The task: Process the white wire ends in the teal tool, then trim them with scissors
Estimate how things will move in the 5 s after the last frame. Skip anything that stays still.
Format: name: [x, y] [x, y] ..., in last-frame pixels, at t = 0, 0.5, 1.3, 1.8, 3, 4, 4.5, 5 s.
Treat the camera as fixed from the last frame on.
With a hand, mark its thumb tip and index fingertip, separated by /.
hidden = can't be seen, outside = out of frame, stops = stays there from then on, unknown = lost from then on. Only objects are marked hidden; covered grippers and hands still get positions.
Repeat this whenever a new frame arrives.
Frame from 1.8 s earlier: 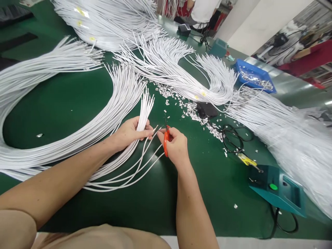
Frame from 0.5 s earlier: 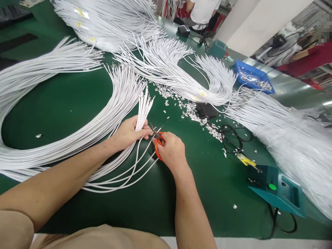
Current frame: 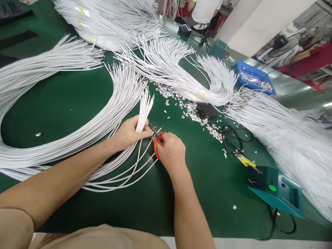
orange-handled scissors: [158, 139] [172, 135] [171, 135] [184, 134] [168, 136] [159, 138] stops
left hand: [152, 132]/[147, 127] [154, 134]/[150, 129] [154, 135]/[148, 127] [154, 130]/[155, 129] [157, 137]/[150, 131] [153, 130]/[148, 127] stops
right hand: [156, 137]/[159, 143] [159, 133]/[158, 131] [159, 129]/[159, 136] [176, 125]/[174, 124] [155, 129]/[156, 133] [156, 138]/[162, 145] [155, 137]/[161, 144] [153, 137]/[160, 146]

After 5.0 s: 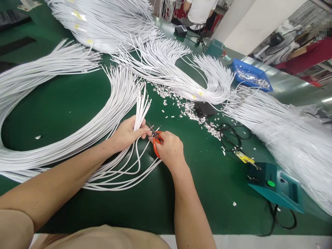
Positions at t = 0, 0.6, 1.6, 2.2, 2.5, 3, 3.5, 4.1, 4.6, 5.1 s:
orange-handled scissors: [157, 138] [169, 133] [166, 133] [175, 133] [168, 132] [165, 134] [178, 134] [166, 133] [166, 134] [157, 138]
small bunch of white wires: [137, 127] [140, 129] [139, 130] [137, 127] [137, 127] [138, 127] [143, 131] [139, 129] [138, 128] [137, 127]
left hand: [150, 129]/[144, 126] [153, 133]/[147, 131] [153, 135]/[146, 130] [151, 130]/[144, 127] [151, 130]/[149, 122] [152, 132]/[152, 121] [154, 136]/[155, 129] [153, 134]/[144, 131] [153, 133]/[145, 129] [152, 132]/[145, 128]
right hand: [151, 137]/[159, 145] [155, 130]/[153, 131] [155, 131]/[155, 132] [166, 125]/[165, 128] [159, 126]/[156, 126] [155, 130]/[155, 134] [173, 123]/[171, 120] [153, 127]/[153, 134] [155, 129]/[155, 133] [155, 136]/[157, 142]

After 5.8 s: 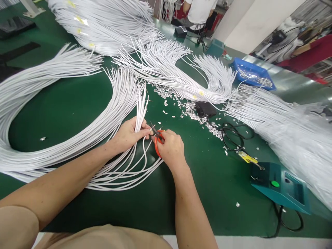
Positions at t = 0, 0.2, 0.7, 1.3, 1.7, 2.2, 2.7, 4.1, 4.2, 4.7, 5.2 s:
orange-handled scissors: [158, 138] [168, 136] [170, 134] [169, 134] [175, 133] [172, 132] [169, 133] [168, 137] [172, 134] stops
small bunch of white wires: [137, 128] [138, 129] [141, 131] [137, 129] [142, 128] [145, 134] [140, 130] stops
left hand: [151, 131]/[144, 127] [152, 131]/[145, 129] [154, 135]/[146, 132] [152, 133]/[143, 129] [152, 129]/[152, 129] [157, 140]/[156, 135] [154, 134]/[147, 132] [153, 131]/[145, 129] [153, 133]/[146, 131] [154, 137]/[146, 130] [153, 132]/[152, 122]
right hand: [157, 137]/[159, 142] [158, 133]/[159, 136] [157, 131]/[156, 132] [158, 127]/[159, 134] [166, 124]/[165, 125] [159, 126]/[158, 128] [154, 128]/[154, 133] [159, 134]/[159, 136] [160, 131]/[157, 129] [155, 131]/[157, 135] [160, 128]/[160, 134]

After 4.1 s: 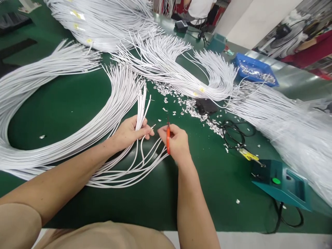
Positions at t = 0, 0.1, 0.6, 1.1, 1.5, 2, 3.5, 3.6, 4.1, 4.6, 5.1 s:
orange-handled scissors: [168, 135] [173, 131] [169, 131] [171, 130] [161, 135] [160, 134] [180, 130] [177, 129] [164, 135] [159, 136] [159, 137]
small bunch of white wires: [139, 127] [139, 128] [139, 128] [138, 127] [138, 126] [138, 126] [147, 136] [145, 134] [138, 126] stops
left hand: [153, 129]/[145, 127] [153, 131]/[146, 129] [154, 134]/[146, 128] [153, 130]/[151, 120] [152, 130]/[153, 119] [152, 130]/[153, 121] [158, 144]/[154, 140] [158, 141]/[153, 138] [153, 130]/[145, 126] [154, 131]/[146, 127] [151, 129]/[145, 126]
right hand: [159, 131]/[159, 134] [160, 128]/[157, 126] [155, 129]/[157, 132] [160, 125]/[160, 131] [160, 134]/[161, 136] [163, 133]/[164, 137] [166, 124]/[167, 131] [161, 125]/[163, 130] [158, 132]/[161, 135] [158, 135]/[162, 141] [158, 135]/[160, 140]

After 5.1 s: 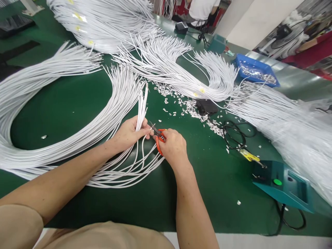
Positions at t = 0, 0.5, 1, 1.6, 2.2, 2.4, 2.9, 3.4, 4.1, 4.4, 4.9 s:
orange-handled scissors: [160, 137] [163, 139] [171, 132] [175, 133] [183, 131] [174, 131] [168, 131] [164, 135] [159, 136] [159, 136] [170, 134]
small bunch of white wires: [139, 127] [139, 128] [141, 131] [138, 128] [143, 130] [144, 133] [139, 128] stops
left hand: [152, 130]/[145, 127] [154, 132]/[143, 131] [155, 136]/[145, 135] [154, 134]/[142, 129] [155, 133]/[156, 128] [157, 140]/[155, 134] [155, 133]/[145, 130] [154, 129]/[145, 126] [153, 131]/[144, 127] stops
right hand: [158, 135]/[161, 141] [156, 137]/[161, 142] [156, 130]/[153, 129] [161, 124]/[161, 135] [175, 120]/[173, 119] [162, 124]/[160, 124] [156, 126]/[157, 136] [157, 132]/[159, 135] [159, 136]/[160, 140] [158, 135]/[160, 139] [157, 132]/[156, 130]

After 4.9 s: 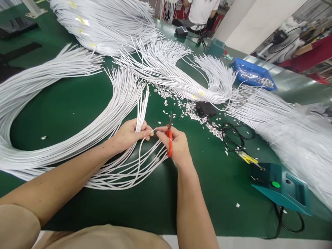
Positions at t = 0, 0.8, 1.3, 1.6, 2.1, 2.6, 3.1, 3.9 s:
orange-handled scissors: [170, 136] [173, 132] [170, 133] [159, 136] [159, 136] [167, 133] [176, 134] [168, 134]
small bunch of white wires: [138, 129] [137, 128] [138, 129] [140, 127] [139, 127] [141, 131] [145, 133] [141, 131]
left hand: [152, 131]/[142, 131] [152, 132]/[140, 131] [154, 133]/[147, 129] [152, 131]/[155, 121] [153, 132]/[153, 122] [154, 136]/[156, 123] [157, 138]/[157, 135] [155, 136]/[146, 130]
right hand: [157, 134]/[156, 132] [162, 124]/[160, 132] [160, 127]/[158, 131] [161, 136]/[162, 141] [161, 135]/[163, 139] [155, 129]/[155, 131] [171, 123]/[168, 124] [157, 127]/[156, 134]

